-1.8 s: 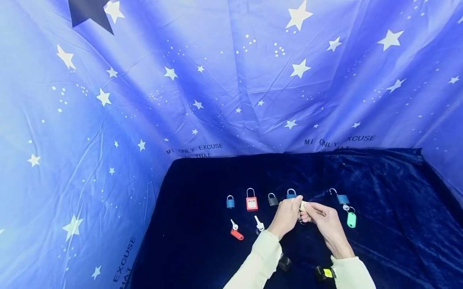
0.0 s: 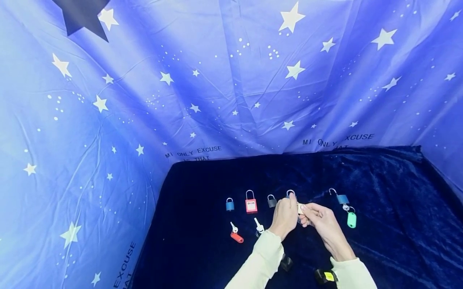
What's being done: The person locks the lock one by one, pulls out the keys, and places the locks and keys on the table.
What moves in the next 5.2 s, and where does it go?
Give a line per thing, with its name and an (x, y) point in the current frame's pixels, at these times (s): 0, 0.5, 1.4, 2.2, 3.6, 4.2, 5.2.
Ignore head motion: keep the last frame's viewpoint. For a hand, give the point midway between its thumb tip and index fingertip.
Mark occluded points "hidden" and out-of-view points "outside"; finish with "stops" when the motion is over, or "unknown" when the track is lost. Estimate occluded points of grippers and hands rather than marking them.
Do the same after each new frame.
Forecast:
brass padlock: (300, 209) (302, 209) (300, 203) (312, 198) (311, 194) (313, 193) (316, 198)
bunch of small silver keys: hidden hidden hidden (316, 204) (324, 213) (320, 214) (319, 215)
left hand: (300, 205) (302, 205) (299, 198) (317, 199) (316, 194) (320, 194) (323, 195)
right hand: (306, 209) (307, 208) (309, 204) (322, 204) (332, 214) (329, 217) (331, 220)

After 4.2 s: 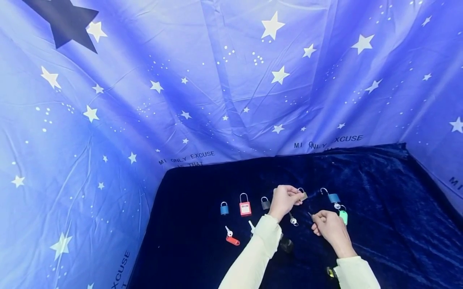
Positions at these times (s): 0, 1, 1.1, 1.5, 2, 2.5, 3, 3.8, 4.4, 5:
bunch of small silver keys: (312, 216) (311, 217) (311, 217) (316, 224) stops
left hand: (310, 196) (314, 197) (314, 198) (311, 193) (318, 193) (322, 196) (326, 198) (332, 199) (330, 194) (330, 191)
right hand: (320, 218) (322, 221) (322, 222) (325, 218) (344, 204) (346, 205) (345, 204) (343, 208) (341, 205) (341, 202)

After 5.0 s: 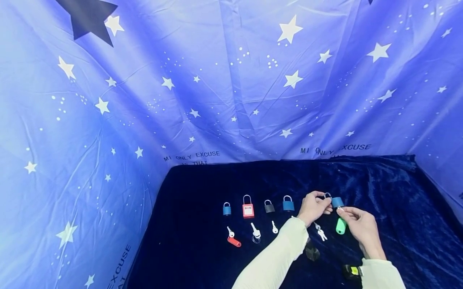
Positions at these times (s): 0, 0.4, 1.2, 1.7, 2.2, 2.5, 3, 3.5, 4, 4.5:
blue padlock: (336, 202) (334, 203) (331, 203) (331, 204) (329, 203) stops
key with green tag: (341, 222) (338, 224) (326, 217) (331, 224) (329, 223) (328, 222) (326, 221) (328, 218) (324, 217) (331, 217)
right hand: (347, 210) (344, 211) (337, 211) (334, 211) (330, 211) (329, 209) (330, 209) (330, 209) (328, 208) (332, 207)

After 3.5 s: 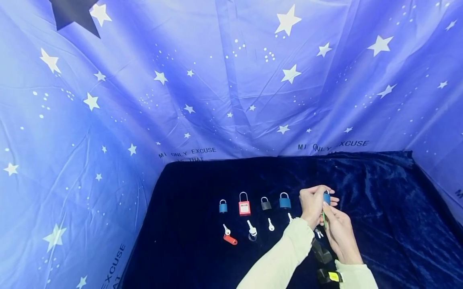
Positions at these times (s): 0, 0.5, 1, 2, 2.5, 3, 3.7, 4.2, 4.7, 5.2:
blue padlock: (326, 198) (324, 198) (327, 198) (334, 196) (336, 198) (339, 198) (331, 190) (333, 196) (333, 199) (334, 202)
key with green tag: (326, 217) (321, 216) (328, 216) (333, 214) (336, 215) (337, 211) (344, 217) (344, 221) (341, 224) (340, 226)
left hand: (338, 191) (335, 191) (336, 189) (339, 194) (342, 195) (345, 196) (336, 188) (338, 194) (340, 199) (340, 201)
right hand: (328, 207) (325, 207) (329, 205) (335, 205) (340, 208) (343, 213) (349, 217) stops

